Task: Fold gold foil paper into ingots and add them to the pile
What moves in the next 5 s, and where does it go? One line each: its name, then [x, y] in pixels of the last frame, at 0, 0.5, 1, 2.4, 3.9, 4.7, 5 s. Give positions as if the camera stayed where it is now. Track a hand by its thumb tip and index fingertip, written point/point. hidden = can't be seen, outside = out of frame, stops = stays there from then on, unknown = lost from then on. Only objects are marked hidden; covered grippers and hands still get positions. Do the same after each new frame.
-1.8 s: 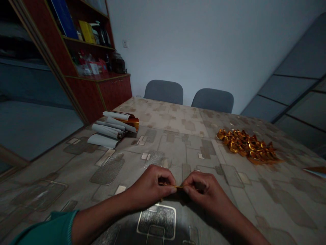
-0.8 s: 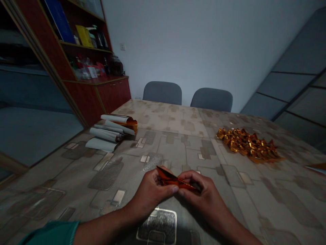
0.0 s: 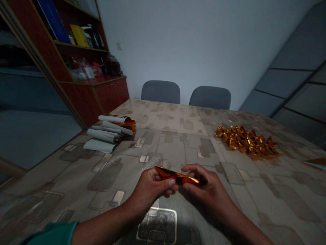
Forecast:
folded gold foil paper: [177, 178] [178, 178] [178, 182] [176, 173] [180, 184] [180, 190] [180, 191]
left hand: [180, 180]/[176, 180] [179, 181]/[175, 177] [177, 180]/[175, 183] [173, 171]/[169, 174] [178, 181]/[175, 181] [179, 179]/[172, 177] [178, 178]/[170, 174]
right hand: [184, 186]/[181, 174] [186, 184]/[184, 179] [184, 189]/[181, 185] [183, 179]/[179, 189] [181, 181]/[185, 186] [185, 185]/[176, 190] [180, 192]/[174, 191]

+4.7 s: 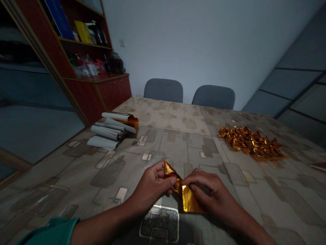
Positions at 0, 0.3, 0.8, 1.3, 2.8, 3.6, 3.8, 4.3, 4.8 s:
folded gold foil paper: [183, 189] [183, 190] [184, 193] [195, 187] [193, 181] [190, 188] [186, 192] [180, 181] [179, 179]
left hand: [182, 179]/[175, 176] [181, 177]/[173, 172] [182, 177]/[168, 177] [177, 194]/[186, 180] [185, 199]/[193, 194] [186, 195]/[181, 192] [187, 187]/[176, 185] [179, 174]/[172, 165] [182, 181]/[175, 178]
right hand: [188, 184]/[179, 189] [183, 191]/[177, 190] [186, 192]/[182, 191] [197, 196]/[197, 185] [205, 174]/[186, 166] [189, 179]/[189, 166] [185, 183]/[188, 171] [183, 196]/[177, 194] [184, 179]/[189, 189]

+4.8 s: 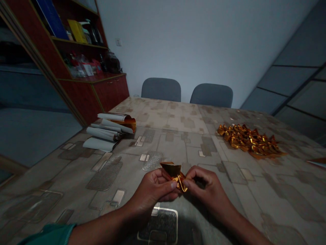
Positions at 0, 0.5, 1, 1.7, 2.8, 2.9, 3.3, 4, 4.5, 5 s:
left hand: [180, 181]/[174, 179] [180, 182]/[175, 178] [182, 185]/[176, 183] [180, 182]/[178, 180] [181, 182]/[180, 178] [182, 183]/[180, 179] [181, 182]/[180, 179] [182, 183]/[179, 180] [182, 185]/[174, 184] [184, 186]/[175, 185]
right hand: [182, 180]/[187, 190] [185, 181]/[190, 190] [182, 185]/[187, 195] [181, 187]/[185, 193] [180, 185]/[183, 191] [180, 184]/[183, 192] [183, 184]/[184, 188] [178, 186]/[184, 187] [176, 190]/[182, 191] [177, 190]/[184, 189]

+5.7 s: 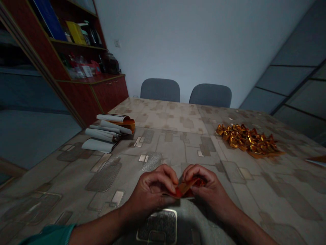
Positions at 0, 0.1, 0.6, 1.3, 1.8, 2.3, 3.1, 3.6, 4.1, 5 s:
folded gold foil paper: [183, 189] [186, 193] [189, 193] [186, 198] [183, 192] [171, 177] [177, 175] [176, 178] [181, 186] [178, 191]
left hand: [178, 203]/[175, 194] [179, 208]/[177, 200] [181, 200]/[179, 201] [184, 203]/[179, 190] [185, 200]/[184, 188] [180, 183]/[172, 177] [179, 181]/[181, 177] [180, 181]/[180, 182] [181, 186]/[181, 190] [184, 199]/[182, 201]
right hand: [187, 188]/[188, 184] [188, 190]/[189, 185] [186, 184]/[188, 186] [185, 188]/[180, 194] [184, 184]/[175, 175] [181, 185]/[183, 173] [187, 178]/[188, 181] [186, 185]/[184, 183] [191, 196]/[185, 190] [183, 193]/[190, 203]

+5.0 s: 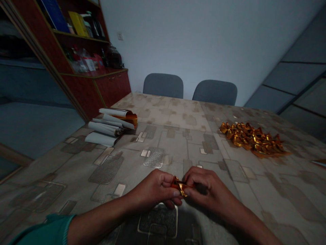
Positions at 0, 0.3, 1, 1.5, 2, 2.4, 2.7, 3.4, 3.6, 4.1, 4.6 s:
left hand: [185, 195]/[183, 197] [184, 195]/[184, 195] [184, 195]/[183, 197] [184, 183]/[182, 187] [181, 188]/[182, 193] [182, 196]/[181, 200] [182, 194]/[183, 198] [185, 188]/[178, 182] [186, 193]/[179, 187] [186, 192]/[176, 184] [185, 185]/[176, 184]
right hand: [184, 189]/[192, 199] [187, 191]/[189, 195] [185, 190]/[188, 198] [187, 181]/[189, 184] [184, 193]/[185, 193] [181, 193]/[184, 201] [181, 193]/[182, 199] [184, 186]/[187, 187] [184, 187]/[189, 195] [180, 187]/[183, 189] [180, 189]/[185, 187]

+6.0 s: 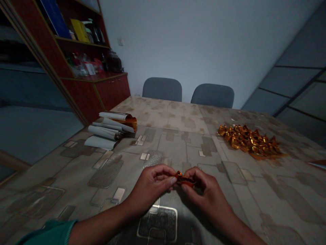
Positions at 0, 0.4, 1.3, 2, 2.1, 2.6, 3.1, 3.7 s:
folded gold foil paper: [183, 179] [184, 173] [180, 174] [180, 173] [179, 174] [179, 173] [180, 181] [184, 197]
left hand: [179, 179]/[176, 178] [179, 175]/[174, 177] [178, 174]/[174, 177] [179, 176]/[174, 178] [179, 176]/[174, 177] [180, 175]/[175, 177] [179, 181]/[178, 180] [181, 190]/[176, 192]
right hand: [183, 185]/[184, 186] [182, 180]/[186, 178] [185, 186]/[189, 179] [184, 182]/[187, 191] [184, 182]/[186, 191] [182, 181]/[184, 190] [193, 176]/[190, 182] [187, 186]/[183, 200]

